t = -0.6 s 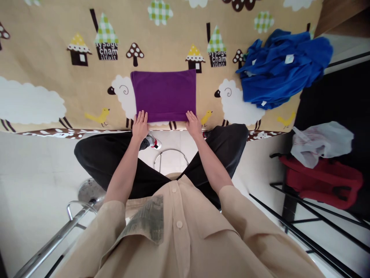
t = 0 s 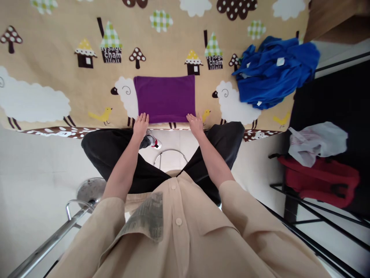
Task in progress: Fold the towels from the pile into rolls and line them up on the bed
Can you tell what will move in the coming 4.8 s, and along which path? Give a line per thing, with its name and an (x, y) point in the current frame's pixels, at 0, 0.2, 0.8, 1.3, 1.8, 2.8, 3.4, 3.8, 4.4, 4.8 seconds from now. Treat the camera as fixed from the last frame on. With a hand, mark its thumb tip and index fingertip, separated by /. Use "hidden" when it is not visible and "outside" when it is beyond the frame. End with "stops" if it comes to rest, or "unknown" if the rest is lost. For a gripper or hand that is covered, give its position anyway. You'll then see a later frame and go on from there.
purple towel: (165, 99) (167, 103) (167, 101) (167, 104) stops
right hand: (190, 121)/(184, 117) (193, 125)/(186, 120) (192, 113)/(193, 114) (192, 113)/(192, 116) (191, 115)/(192, 108) (192, 121)/(186, 116) (190, 109)/(192, 109) (192, 110)/(194, 111) (186, 121)/(181, 112) (195, 115)/(187, 109)

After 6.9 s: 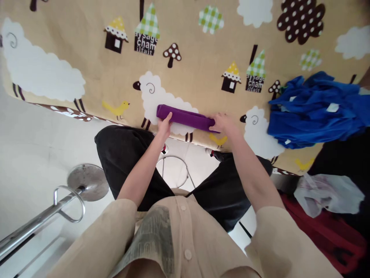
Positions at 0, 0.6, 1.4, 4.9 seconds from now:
purple towel: (187, 118) (131, 49) (60, 32) (78, 43)
right hand: (211, 128)/(207, 120) (156, 100)/(157, 89) (107, 91)/(110, 80) unknown

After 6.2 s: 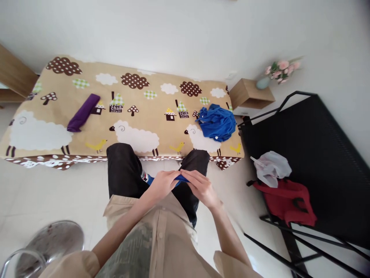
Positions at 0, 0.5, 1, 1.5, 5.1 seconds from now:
blue towel: (180, 178) (196, 168) (193, 171) (174, 145) (141, 120)
left hand: (176, 178)/(182, 177) (158, 175)/(167, 169) (136, 178)/(143, 176) (95, 140)/(106, 134) (114, 141)/(114, 144)
right hand: (186, 182)/(179, 174) (232, 163)/(226, 160) (259, 165)/(256, 164) (245, 130)/(244, 129) (163, 138)/(167, 133)

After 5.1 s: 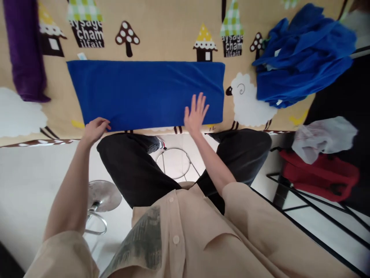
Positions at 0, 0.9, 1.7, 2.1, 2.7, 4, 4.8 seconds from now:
blue towel: (151, 94) (151, 94) (151, 94) (151, 94) (151, 94) (151, 94) (140, 86)
left hand: (109, 118)/(111, 121) (92, 101)/(80, 97) (93, 76)/(81, 63) (149, 113)/(146, 102) (154, 118)/(148, 107) (169, 132)/(168, 130) (163, 128)/(164, 127)
right hand: (188, 107)/(194, 96) (168, 116)/(170, 104) (167, 117)/(169, 105) (167, 116)/(168, 104) (144, 97)/(141, 85) (205, 63)/(201, 56) (153, 69)/(155, 63)

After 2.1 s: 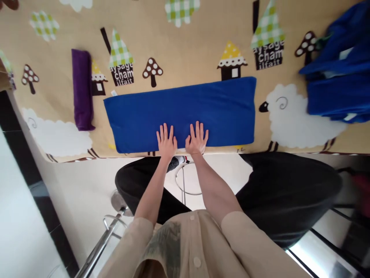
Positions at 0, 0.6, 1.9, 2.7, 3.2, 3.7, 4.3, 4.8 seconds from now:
blue towel: (182, 115) (182, 115) (182, 115) (162, 123) (175, 132) (182, 74) hidden hidden
left hand: (170, 135)/(168, 123) (175, 137)/(170, 126) (191, 153)/(189, 150) (184, 148)/(185, 147) (182, 153)/(184, 154) unknown
right hand: (189, 136)/(190, 124) (166, 121)/(163, 110) (232, 81)/(228, 74) (175, 91)/(177, 87) (176, 79)/(177, 68) unknown

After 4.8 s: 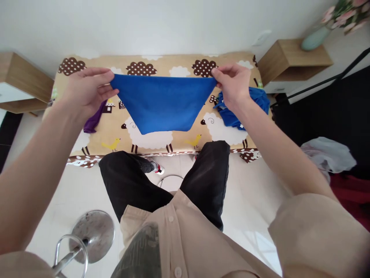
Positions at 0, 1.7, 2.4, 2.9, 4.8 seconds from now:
blue towel: (165, 101) (165, 127) (165, 132) (165, 131) (166, 124)
right hand: (211, 67)/(216, 73) (186, 144)/(189, 140) (186, 152)/(188, 147) (181, 132)/(183, 133) (167, 114)/(169, 111)

